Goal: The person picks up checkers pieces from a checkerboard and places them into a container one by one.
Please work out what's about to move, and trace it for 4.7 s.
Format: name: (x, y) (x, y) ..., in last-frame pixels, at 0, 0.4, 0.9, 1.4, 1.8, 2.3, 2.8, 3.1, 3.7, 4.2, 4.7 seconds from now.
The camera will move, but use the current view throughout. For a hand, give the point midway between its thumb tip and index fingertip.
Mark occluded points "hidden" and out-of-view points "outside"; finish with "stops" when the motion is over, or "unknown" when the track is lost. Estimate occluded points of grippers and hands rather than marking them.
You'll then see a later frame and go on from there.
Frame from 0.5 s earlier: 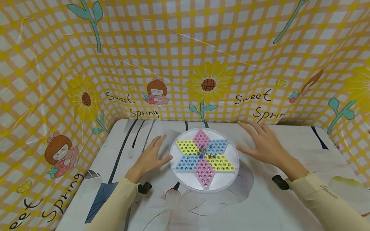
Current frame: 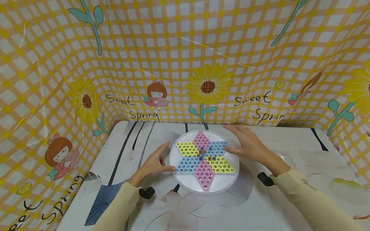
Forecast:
blue glass marble: (214, 158) (214, 158) (214, 158) (214, 158) (214, 158) (214, 159) (214, 158) (214, 158) (214, 158) (215, 154) (217, 148)
right hand: (233, 137) (227, 141) (223, 149) (222, 156) (222, 159) (223, 159) (223, 159) (223, 159) (223, 159) (225, 155) (226, 149)

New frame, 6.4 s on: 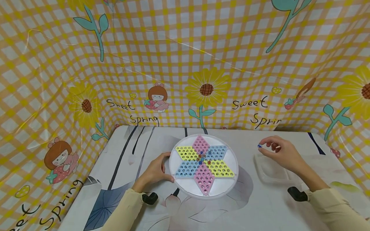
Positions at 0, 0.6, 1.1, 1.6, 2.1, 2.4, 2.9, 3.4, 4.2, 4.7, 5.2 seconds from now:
blue glass marble: (260, 146) (265, 148) (263, 151) (263, 152) (259, 156) stops
right hand: (268, 147) (273, 148) (271, 151) (270, 152) (270, 150) (270, 150) (266, 145) (260, 142) (236, 142) (226, 143) (221, 146)

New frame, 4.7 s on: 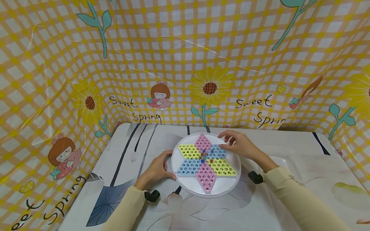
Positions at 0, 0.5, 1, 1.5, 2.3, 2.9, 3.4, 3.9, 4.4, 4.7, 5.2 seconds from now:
clear and blue glass marble: (212, 151) (212, 151) (212, 151) (212, 152) (212, 151) (212, 151) (213, 148) (214, 143) (216, 141) (218, 140) (231, 142)
right hand: (229, 142) (224, 145) (222, 148) (221, 150) (221, 151) (222, 151) (223, 148) (224, 144) (225, 142) (227, 142) (239, 142)

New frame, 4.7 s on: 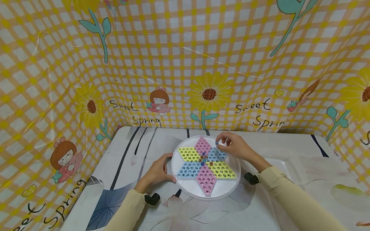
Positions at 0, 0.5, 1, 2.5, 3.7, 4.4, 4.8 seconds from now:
clear and blue glass marble: (217, 143) (230, 145) (252, 146) (270, 155) (272, 172) stops
right hand: (226, 144) (238, 145) (258, 146) (276, 156) (275, 157) (274, 156) (271, 151)

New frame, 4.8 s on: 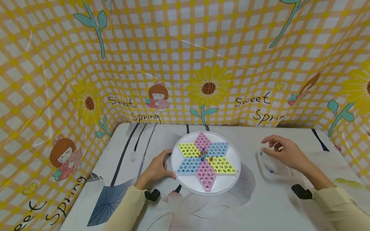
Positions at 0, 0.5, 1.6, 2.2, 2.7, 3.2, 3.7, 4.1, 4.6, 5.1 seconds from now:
right hand: (271, 146) (262, 143) (245, 143) (232, 146) (227, 147) (221, 154) (220, 158) stops

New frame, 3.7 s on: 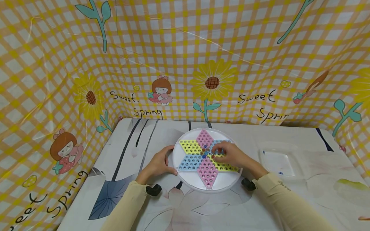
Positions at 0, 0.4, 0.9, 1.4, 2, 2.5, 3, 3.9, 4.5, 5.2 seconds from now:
red glass marble: (213, 156) (212, 156) (213, 156) (212, 157) (213, 157) (213, 156) (217, 152) (225, 148) (248, 143) (273, 147)
right hand: (222, 156) (222, 157) (223, 157) (223, 158) (223, 158) (223, 157) (228, 153) (235, 148) (256, 145) (281, 148)

